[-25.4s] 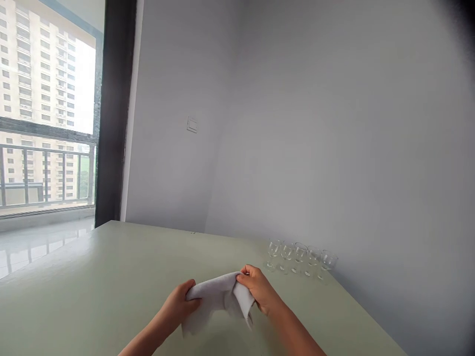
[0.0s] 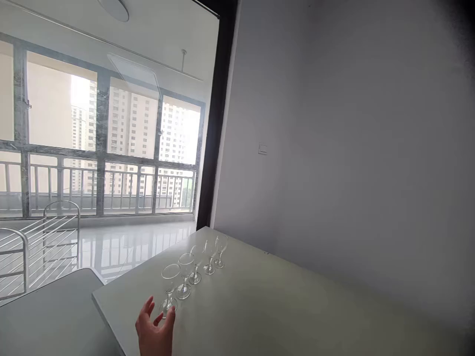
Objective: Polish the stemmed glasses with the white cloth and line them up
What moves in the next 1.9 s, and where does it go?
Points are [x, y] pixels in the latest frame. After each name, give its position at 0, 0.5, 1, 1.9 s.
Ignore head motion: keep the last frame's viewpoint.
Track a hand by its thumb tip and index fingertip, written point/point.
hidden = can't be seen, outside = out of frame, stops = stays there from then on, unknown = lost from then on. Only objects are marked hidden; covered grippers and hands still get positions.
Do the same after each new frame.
white cloth: hidden hidden [314, 334] [340, 331]
clear stemmed glass: [169, 289] [169, 281] [241, 292] [264, 286]
left hand: [172, 301]/[153, 298] [179, 279]/[161, 273] [238, 298]/[238, 282] [265, 296]/[260, 281]

